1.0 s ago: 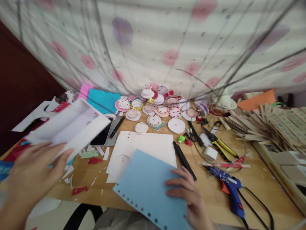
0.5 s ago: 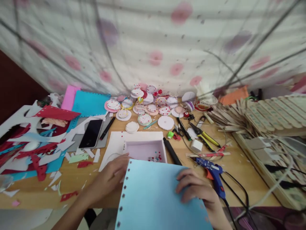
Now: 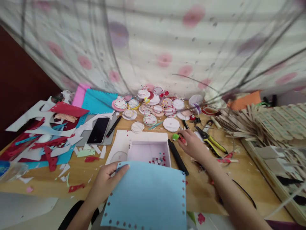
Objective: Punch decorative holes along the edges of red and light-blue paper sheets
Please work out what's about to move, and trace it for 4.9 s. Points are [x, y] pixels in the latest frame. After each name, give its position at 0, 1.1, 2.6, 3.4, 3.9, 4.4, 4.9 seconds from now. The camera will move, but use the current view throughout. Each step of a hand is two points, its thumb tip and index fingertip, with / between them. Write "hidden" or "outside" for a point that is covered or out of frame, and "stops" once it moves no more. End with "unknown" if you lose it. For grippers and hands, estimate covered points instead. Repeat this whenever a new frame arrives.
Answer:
light-blue paper sheet: [147, 195] [153, 181] [151, 174] [154, 174] [155, 179] [151, 177] [150, 176]
small green craft punch: [175, 137] [154, 150] [145, 152] [151, 152] [150, 154] stops
left hand: [128, 166]/[129, 171] [143, 159]/[141, 168] [140, 154]/[142, 161] [144, 154]/[145, 160] [152, 163]/[153, 151] [138, 156]/[141, 159] [137, 156]/[140, 157]
right hand: [179, 139]/[178, 135] [155, 157]/[152, 147] [143, 163]/[142, 151] [148, 161]/[150, 155] [150, 162]/[148, 157] [148, 163]/[148, 157] [146, 164]/[144, 150]

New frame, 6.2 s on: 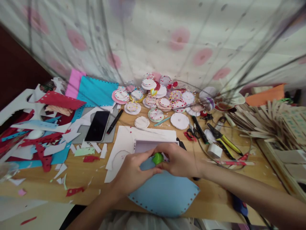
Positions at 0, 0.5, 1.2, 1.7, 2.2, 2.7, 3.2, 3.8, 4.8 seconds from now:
light-blue paper sheet: [162, 190] [157, 189] [158, 190] [155, 190] [149, 182] [146, 186] [152, 184] [154, 206] [157, 191]
small green craft punch: [158, 158] [159, 164] [156, 162] [154, 160] [162, 148] [176, 147] [174, 171] [160, 175] [145, 167]
left hand: [160, 169]/[158, 149] [142, 158]/[147, 159] [158, 178]/[154, 155] [154, 172]/[154, 153] [135, 168]/[136, 167] [125, 177]/[124, 175] [117, 167]/[116, 159] [162, 180]/[156, 165] [144, 176]/[144, 152]
right hand: [160, 166]/[154, 161] [156, 178]/[156, 166] [157, 171]/[155, 165] [157, 170]/[155, 164] [159, 155]/[159, 152] [180, 151]/[172, 144] [170, 181]/[168, 168] [153, 189]/[154, 167] [161, 161]/[163, 167]

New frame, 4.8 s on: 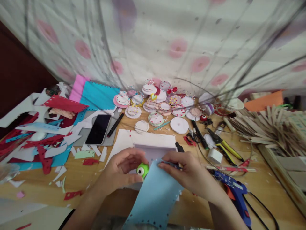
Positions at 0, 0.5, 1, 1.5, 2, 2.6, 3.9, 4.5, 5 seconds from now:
light-blue paper sheet: [155, 195] [155, 196] [156, 188] [156, 189] [156, 193] [158, 192] [163, 195] [166, 193] [169, 191]
small green craft punch: [143, 171] [142, 167] [143, 163] [144, 165] [149, 168] [151, 163] [155, 160] [154, 165] [149, 158]
left hand: [142, 180]/[143, 155] [139, 175]/[141, 158] [145, 176]/[147, 158] [145, 175]/[148, 159] [151, 178]/[152, 162] [154, 168]/[157, 154] [162, 166]/[160, 164] [152, 168]/[155, 160] [150, 156]/[151, 157]
right hand: [160, 164]/[161, 171] [161, 163]/[163, 171] [159, 164]/[159, 169] [160, 164]/[160, 169] [159, 166]/[157, 169] [162, 161]/[160, 169] [153, 172]/[149, 160] [171, 168]/[178, 177] [176, 164]/[182, 173]

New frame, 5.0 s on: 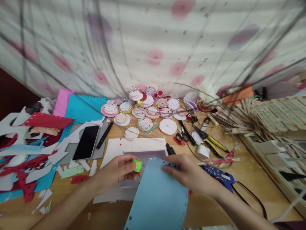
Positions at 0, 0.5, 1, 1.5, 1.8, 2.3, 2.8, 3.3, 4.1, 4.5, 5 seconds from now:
light-blue paper sheet: [159, 196] [155, 193] [150, 193] [149, 193] [149, 197] [150, 200] [148, 201] [150, 203] [156, 197] [152, 196] [152, 196]
small green craft punch: [137, 166] [129, 156] [132, 165] [133, 165] [136, 170] [137, 176] [136, 173] [141, 172] [138, 169] [140, 168] [140, 174]
left hand: [138, 164]/[140, 164] [130, 155]/[134, 155] [133, 163]/[136, 164] [134, 165]/[137, 162] [139, 181]/[139, 166] [140, 187]/[141, 168] [140, 182]/[140, 169] [142, 179]/[145, 170] [141, 174]/[144, 165] [141, 166]/[143, 166] [146, 187]/[146, 169]
right hand: [163, 168]/[170, 176] [160, 163]/[167, 172] [158, 164]/[164, 174] [155, 164]/[162, 175] [153, 169]/[159, 178] [154, 171]/[157, 179] [153, 171]/[157, 180] [142, 192]/[137, 170] [157, 171]/[154, 168] [155, 171]/[151, 163] [151, 171]/[147, 161]

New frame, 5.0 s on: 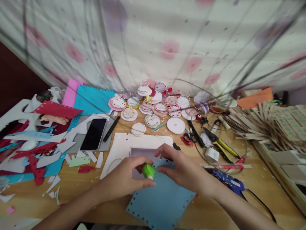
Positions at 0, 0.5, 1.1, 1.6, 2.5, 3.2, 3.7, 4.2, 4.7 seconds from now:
light-blue paper sheet: [161, 195] [161, 196] [160, 198] [160, 201] [160, 204] [160, 200] [156, 190] [157, 223] [157, 223]
small green craft punch: [149, 171] [150, 171] [150, 173] [150, 173] [151, 175] [149, 168] [134, 164] [153, 161] [158, 162]
left hand: [154, 184]/[154, 166] [154, 183]/[154, 168] [155, 184]/[154, 170] [156, 180]/[153, 175] [153, 182]/[150, 177] [154, 178]/[154, 168] [137, 168]/[142, 160] [161, 172]/[160, 159] [154, 185]/[150, 151]
right hand: [160, 169]/[156, 158] [159, 164]/[157, 165] [158, 165]/[156, 166] [154, 183]/[150, 154] [154, 191]/[147, 166] [161, 180]/[152, 159] [172, 167]/[172, 165] [168, 174]/[159, 162] [156, 169]/[156, 159]

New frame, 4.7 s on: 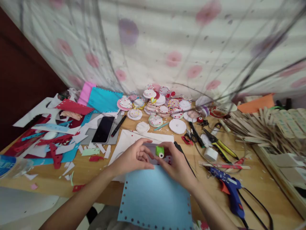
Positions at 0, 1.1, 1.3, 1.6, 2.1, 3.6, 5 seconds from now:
light-blue paper sheet: [155, 196] [154, 178] [149, 180] [148, 183] [148, 184] [152, 186] [147, 186]
small green craft punch: [160, 151] [169, 144] [164, 144] [157, 151] [154, 158] [155, 159] [159, 158]
left hand: [156, 169]/[153, 143] [144, 156]/[146, 157] [140, 154]/[142, 155] [140, 156]/[143, 156] [144, 157]/[148, 157] [155, 173]/[154, 148] [146, 161]/[149, 163]
right hand: [158, 157]/[158, 149] [167, 148]/[166, 138] [165, 151]/[163, 140] [157, 160]/[154, 147] [155, 170]/[151, 156] [156, 167]/[151, 160] [159, 170]/[153, 158]

